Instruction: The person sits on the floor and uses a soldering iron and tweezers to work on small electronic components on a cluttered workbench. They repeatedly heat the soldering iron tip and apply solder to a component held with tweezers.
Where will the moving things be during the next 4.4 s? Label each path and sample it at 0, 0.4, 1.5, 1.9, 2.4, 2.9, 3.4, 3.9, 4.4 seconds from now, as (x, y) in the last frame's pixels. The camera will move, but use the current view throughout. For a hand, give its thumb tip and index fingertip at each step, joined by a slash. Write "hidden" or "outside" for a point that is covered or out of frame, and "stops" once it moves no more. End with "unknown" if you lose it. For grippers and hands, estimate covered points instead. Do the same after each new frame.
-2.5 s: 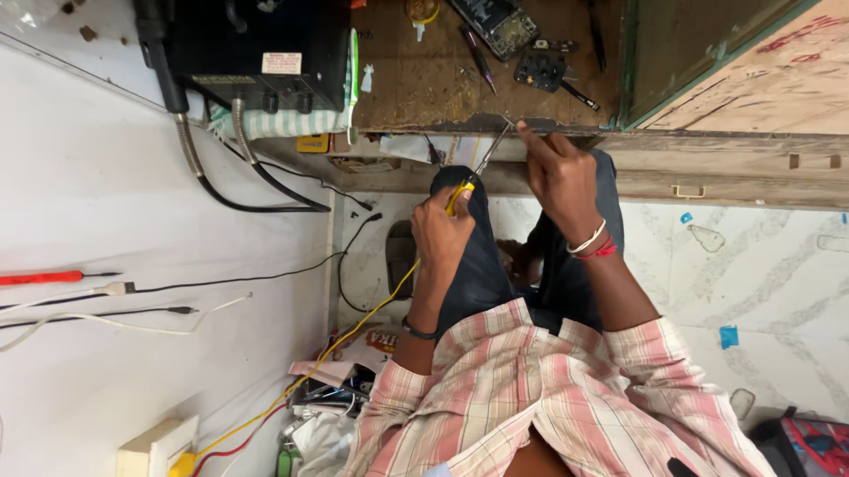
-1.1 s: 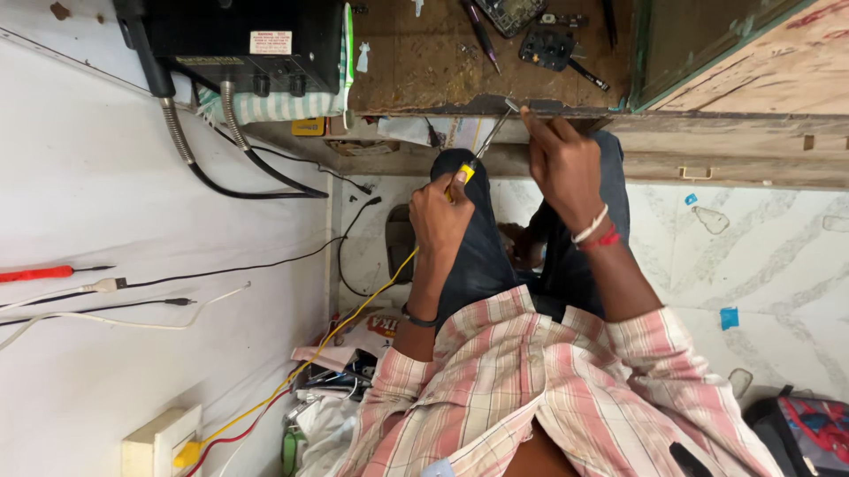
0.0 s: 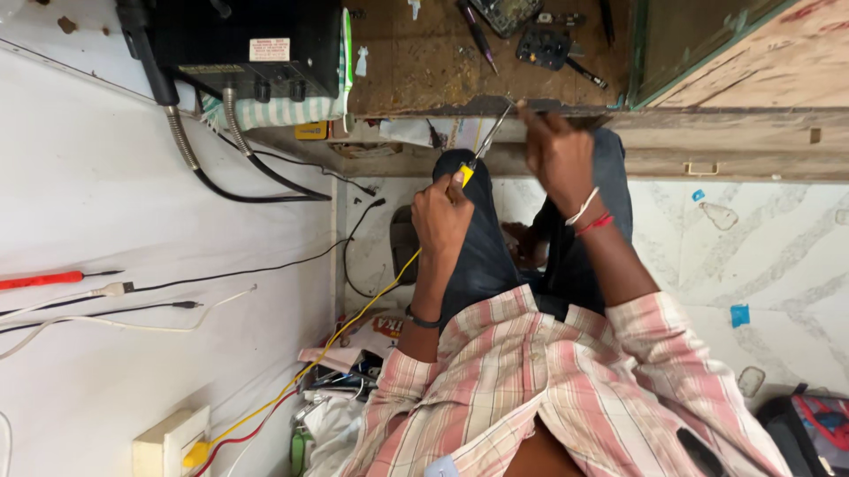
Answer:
thin silver metal spatula: (519, 106) (513, 108) (498, 114) (506, 112) (501, 114) (501, 114) (501, 116) (510, 112) (502, 118)
left hand: (460, 173)/(456, 190) (450, 185)/(451, 184) (446, 170)/(443, 176) (445, 169)/(440, 190) (447, 173)/(444, 182) (461, 178)/(453, 177) stops
right hand: (533, 136)/(520, 107) (526, 149)/(520, 112) (519, 144)/(506, 107) (521, 147)/(508, 109) (518, 146)/(504, 108) (517, 147)/(507, 111) (518, 146)/(508, 113) (527, 141)/(514, 112) (517, 140)/(507, 117)

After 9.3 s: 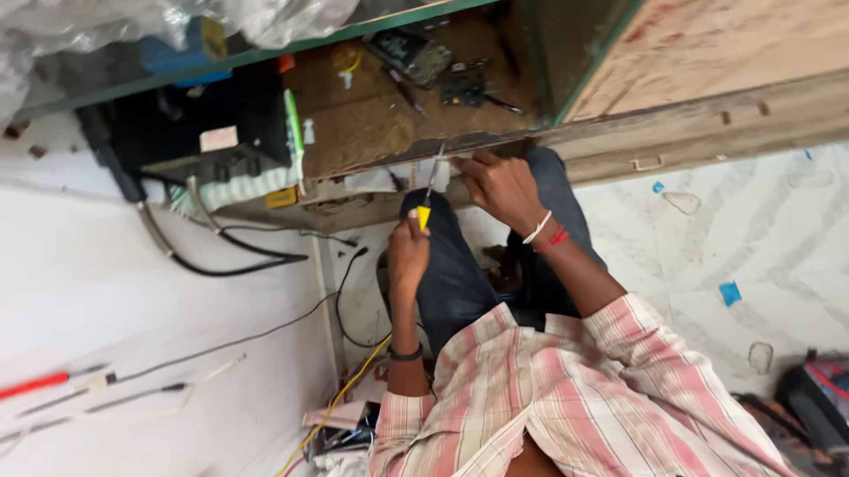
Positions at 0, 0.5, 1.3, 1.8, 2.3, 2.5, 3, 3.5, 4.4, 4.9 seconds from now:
yellow-handled soldering iron: (424, 208) (426, 209) (424, 209) (418, 238) (422, 255) (422, 254) (420, 249) (423, 243) (425, 254) (421, 258)
thin silver metal spatula: (450, 159) (450, 155) (471, 140) (490, 217) (496, 250) (496, 249) (517, 215) (514, 196) (535, 177) (514, 232)
left hand: (411, 211)/(423, 230) (417, 213)/(421, 226) (414, 213)/(422, 226) (422, 249)/(417, 230) (434, 266)/(419, 242) (435, 264)/(421, 240) (427, 256)/(412, 237) (427, 253)/(415, 239) (419, 259)/(413, 259) (405, 268)/(408, 275)
right hand: (473, 170)/(464, 160) (475, 170)/(458, 149) (486, 156)/(476, 145) (490, 224)/(483, 208) (503, 253)/(503, 238) (504, 251)/(502, 237) (524, 223)/(518, 208) (530, 209)/(525, 193) (546, 195)/(543, 192) (533, 207)/(534, 213)

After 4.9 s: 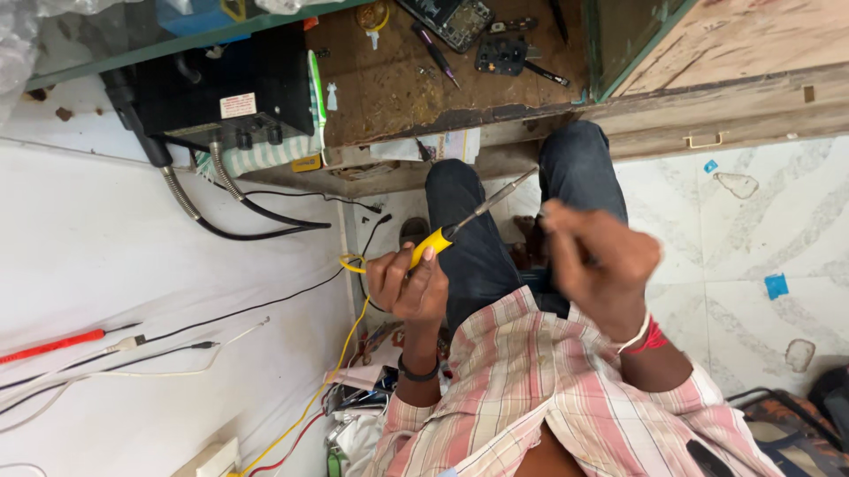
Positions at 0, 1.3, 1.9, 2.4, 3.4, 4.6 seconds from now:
yellow-handled soldering iron: (444, 236) (465, 233) (480, 241) (486, 242) (479, 248) (480, 248)
thin silver metal spatula: (547, 216) (562, 186) (549, 187) (573, 147) (555, 193) (551, 190)
left hand: (428, 245)/(431, 253) (465, 244)/(463, 230) (466, 242)/(493, 259) (467, 241)/(496, 264) (460, 247)/(489, 263) (458, 248)/(486, 275)
right hand: (570, 189)/(571, 196) (568, 192)/(571, 177) (574, 181)/(568, 182) (587, 162)/(584, 169) (574, 199)/(565, 188) (572, 203)/(561, 190)

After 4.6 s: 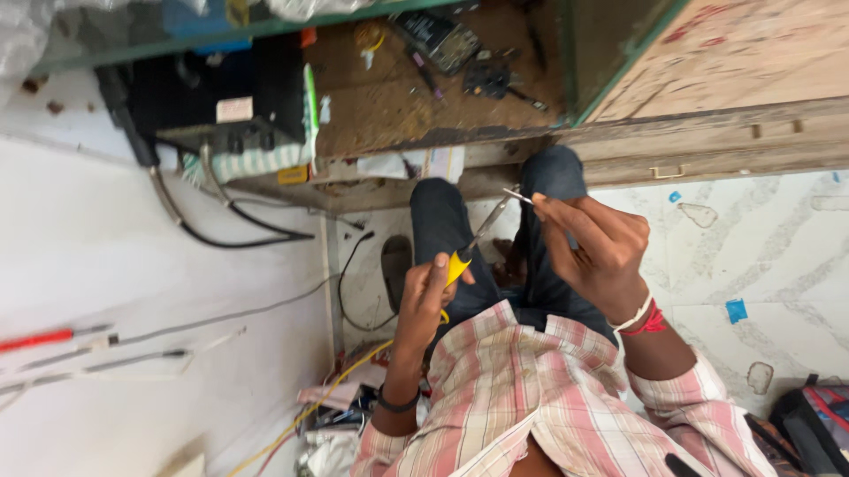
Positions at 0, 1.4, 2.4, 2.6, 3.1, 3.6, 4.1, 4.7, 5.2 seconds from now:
yellow-handled soldering iron: (462, 258) (450, 257) (460, 230) (465, 232) (455, 233) (453, 243) (434, 241) (403, 230) (417, 221)
thin silver metal spatula: (529, 201) (571, 226) (664, 233) (697, 246) (597, 218) (598, 214) (534, 216) (410, 109) (395, 92)
left hand: (441, 257)/(466, 285) (433, 257)/(459, 269) (456, 242)/(464, 240) (463, 245)/(469, 243) (462, 249)/(455, 237) (456, 258)/(454, 242) (439, 253)/(436, 240) (411, 243)/(409, 235) (424, 233)/(424, 225)
right hand: (548, 215)/(538, 201) (579, 230)/(565, 214) (625, 237)/(630, 200) (645, 241)/(621, 236) (595, 220)/(562, 236) (594, 225)/(567, 219) (537, 228)/(534, 220) (420, 119)/(425, 119) (434, 122)/(431, 106)

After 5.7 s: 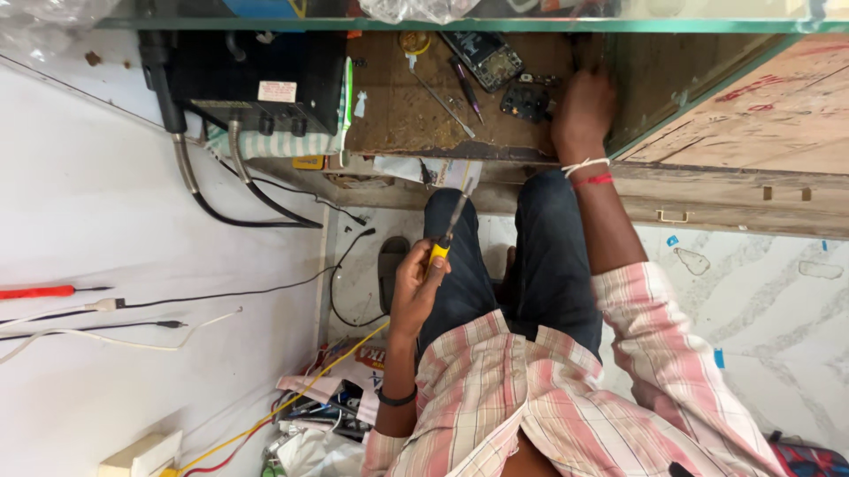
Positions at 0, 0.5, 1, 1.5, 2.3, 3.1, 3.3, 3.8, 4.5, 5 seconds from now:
yellow-handled soldering iron: (442, 245) (442, 249) (443, 265) (454, 269) (459, 276) (458, 276) (457, 275) (456, 281) stops
long dark tweezers: (576, 56) (575, 94) (650, 227) (598, 255) (598, 254) (598, 263) (604, 273) (596, 256) (605, 254) (609, 256)
left hand: (444, 257)/(449, 246) (444, 260)/(445, 243) (448, 268)/(455, 252) (451, 275)/(471, 259) (455, 282)/(475, 267) (455, 280)/(472, 268) (453, 276)/(470, 269) (447, 284)/(467, 274) stops
right hand: (575, 78)/(581, 67) (567, 115)/(577, 92) (631, 238)/(622, 224) (577, 268)/(575, 247) (578, 264)/(574, 251) (572, 266)/(579, 254) (569, 260)/(585, 259) (572, 264)/(572, 248) (583, 263)/(579, 248) (587, 267)/(583, 250)

